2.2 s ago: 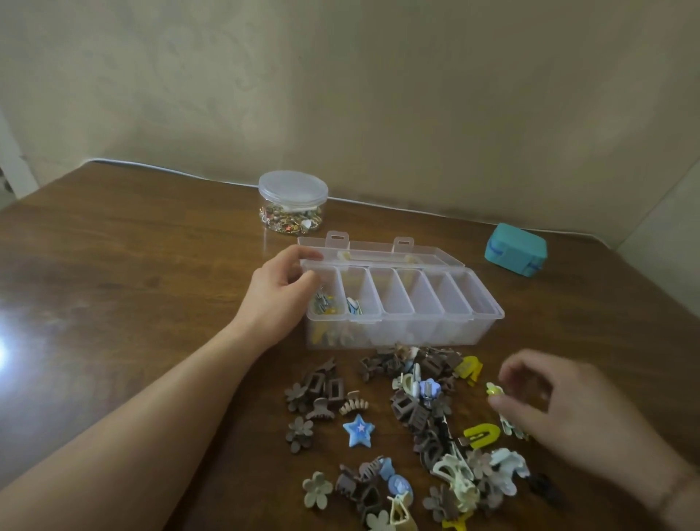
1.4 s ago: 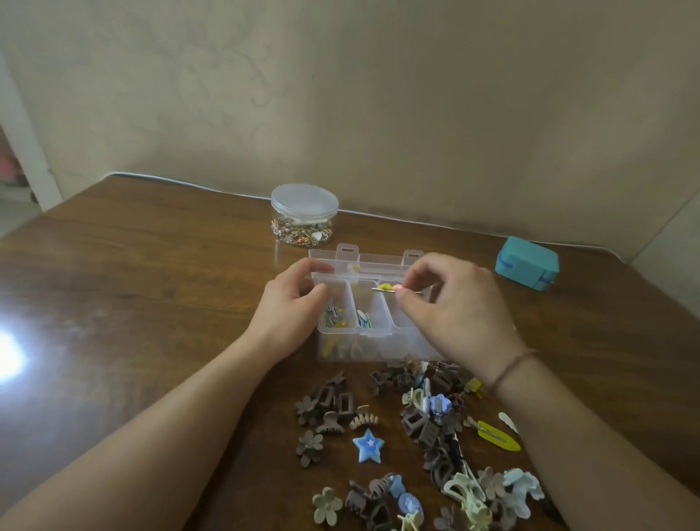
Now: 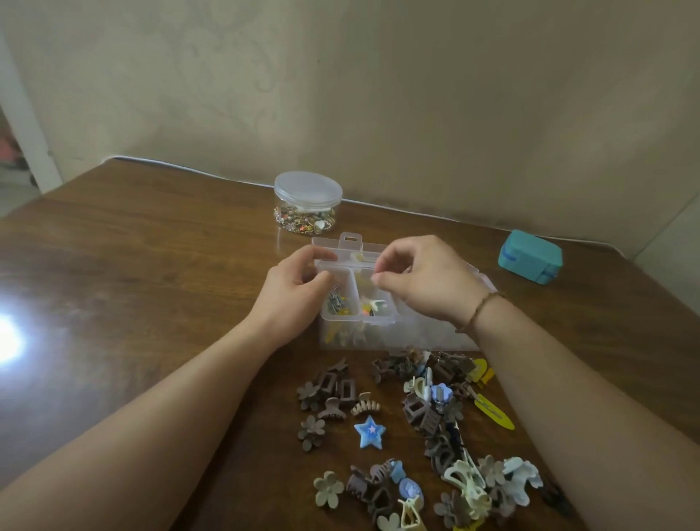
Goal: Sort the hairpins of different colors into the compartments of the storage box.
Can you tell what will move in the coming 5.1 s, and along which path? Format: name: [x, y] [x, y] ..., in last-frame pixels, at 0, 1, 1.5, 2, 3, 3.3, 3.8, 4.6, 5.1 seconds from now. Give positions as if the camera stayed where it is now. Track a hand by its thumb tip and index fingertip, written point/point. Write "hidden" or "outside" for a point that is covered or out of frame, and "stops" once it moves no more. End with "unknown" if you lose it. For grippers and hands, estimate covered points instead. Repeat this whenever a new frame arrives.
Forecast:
long yellow snap clip: [493, 412] [493, 412] [493, 412] [491, 401] [369, 306] [369, 306] [369, 306] hidden hidden
slim yellow hairpin: hidden [488, 348] [368, 307] [368, 307] hidden hidden hidden hidden hidden
yellow U-shaped hair clip: [478, 369] [478, 369] [478, 369] [478, 369] [478, 369] [479, 357] [481, 335] [369, 305] [369, 305]
gray-blue decorated hairpin: hidden hidden hidden hidden hidden hidden [479, 369] [481, 368] [433, 284]
right hand: [372, 274]/[372, 274] [501, 363]/[498, 354] [445, 313]/[440, 307] [479, 408]/[492, 415] [473, 383]/[455, 352] [471, 382]/[460, 350] [469, 320]/[467, 309] [476, 379]/[463, 362] [444, 291]/[443, 282]

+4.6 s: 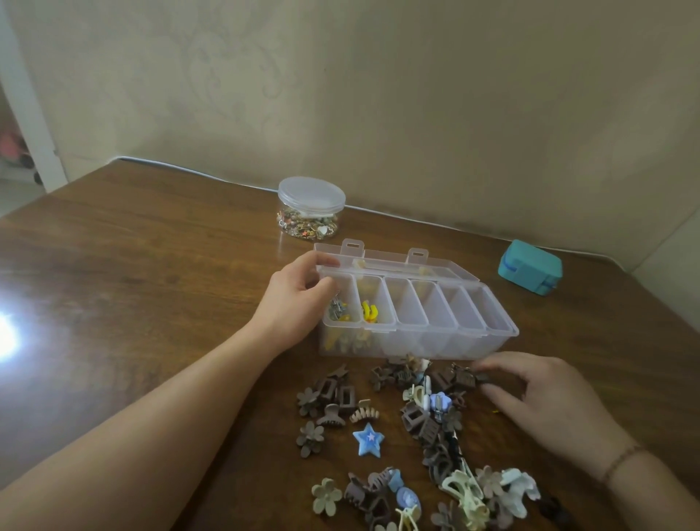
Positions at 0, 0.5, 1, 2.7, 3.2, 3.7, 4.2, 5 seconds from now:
blue star hair clip: [369, 440] [369, 440] [369, 440] [412, 318] [402, 341] stops
light blue candy hair clip: [402, 490] [402, 490] [402, 490] [402, 490] [402, 490] [399, 478] [396, 462] [414, 304]
gray-blue decorated hairpin: [481, 378] [435, 293] hidden hidden hidden hidden hidden hidden
right hand: [475, 388]/[463, 371] [445, 300]/[445, 291] [405, 355]/[396, 346] [411, 332]/[401, 314] [417, 499]/[391, 467] [392, 507]/[367, 463] [388, 487]/[379, 453] [418, 308]/[422, 302]

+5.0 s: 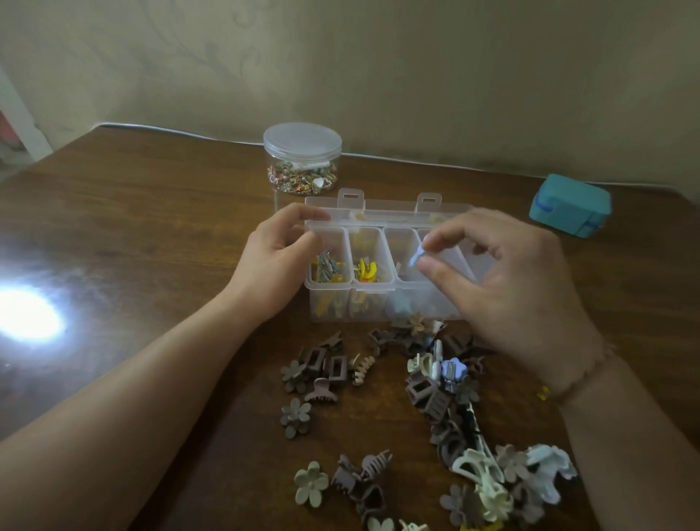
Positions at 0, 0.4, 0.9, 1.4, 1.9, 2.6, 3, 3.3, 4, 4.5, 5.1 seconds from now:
periwinkle flower hair clip: [453, 370] [453, 370] [463, 353] [400, 266] [400, 266] [400, 266] [400, 266] [400, 266] hidden hidden hidden
white beaded hair clip: [436, 361] [436, 361] [436, 361] [436, 361] [436, 361] [436, 361] [429, 369] [426, 274] [398, 264] stops
right hand: [418, 261]/[422, 252] [426, 408]/[405, 358] [443, 358]/[427, 348] [452, 260]/[446, 239] [423, 334]/[391, 289] [438, 260]/[425, 234] [415, 369]/[405, 341] [433, 298]/[438, 281] [466, 390]/[455, 369] [524, 475]/[510, 464] [511, 456]/[485, 437]

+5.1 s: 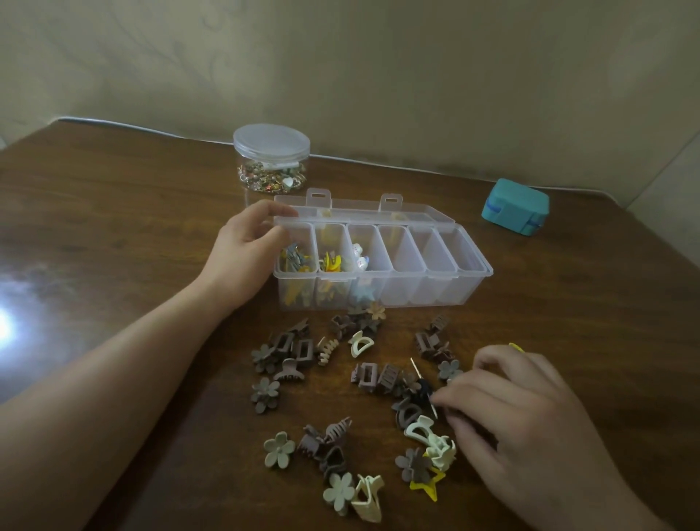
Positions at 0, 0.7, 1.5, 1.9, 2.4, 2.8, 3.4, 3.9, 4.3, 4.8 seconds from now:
thin white hairpin: [425, 389] [367, 264] [367, 264] [367, 264] [367, 264] [367, 264] hidden hidden hidden hidden
small lemon yellow hair clip: [516, 347] [516, 347] [516, 347] [516, 347] [516, 347] [521, 356] [356, 250] stops
long pale mint hair clip: hidden [470, 402] [470, 402] [470, 402] [470, 402] [470, 402] [470, 402] [470, 402] [467, 392] [379, 245]
right hand: [453, 416]/[433, 404] [397, 252]/[387, 248] [511, 367]/[495, 340] [493, 345]/[486, 349] [421, 222]/[415, 221] [503, 372]/[493, 355] [387, 231]/[375, 223] [492, 396]/[477, 373] [483, 402]/[474, 383] [400, 251]/[392, 229]

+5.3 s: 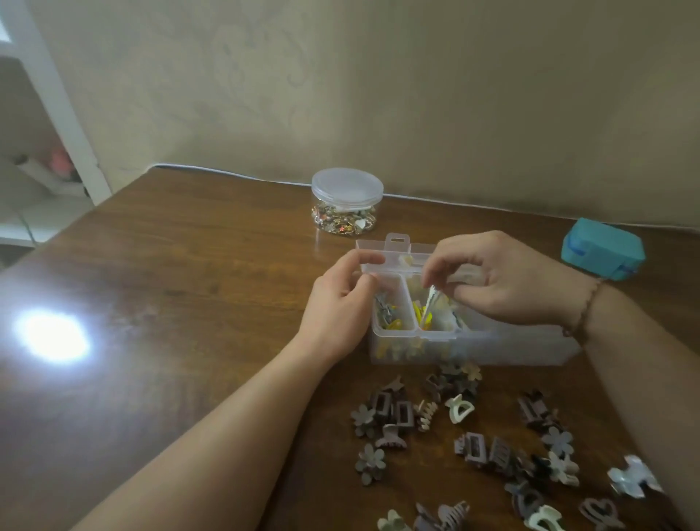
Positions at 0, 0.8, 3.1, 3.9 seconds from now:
long pale mint hair clip: [430, 303] [428, 324] stops
yellow star outline clip: outside outside [576, 344] [468, 322]
dark brown arched claw clip: [526, 500] [526, 500] [526, 500] [520, 458]
left hand: [369, 275]/[387, 259] [361, 281]/[387, 271] [366, 279]/[390, 271] [370, 283]/[394, 273]
right hand: [444, 288]/[423, 291] [509, 462]/[483, 441] [566, 340]/[568, 319] [498, 492]/[476, 451]

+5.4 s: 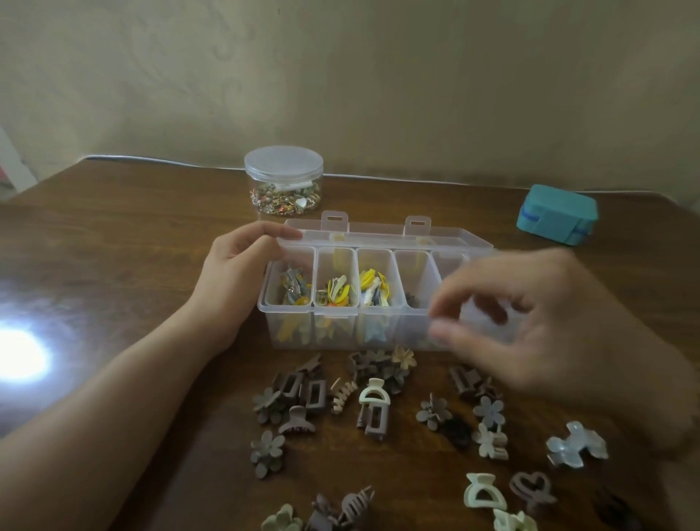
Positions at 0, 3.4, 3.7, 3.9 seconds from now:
brown square claw clip: [468, 381] hidden [415, 297] [415, 297]

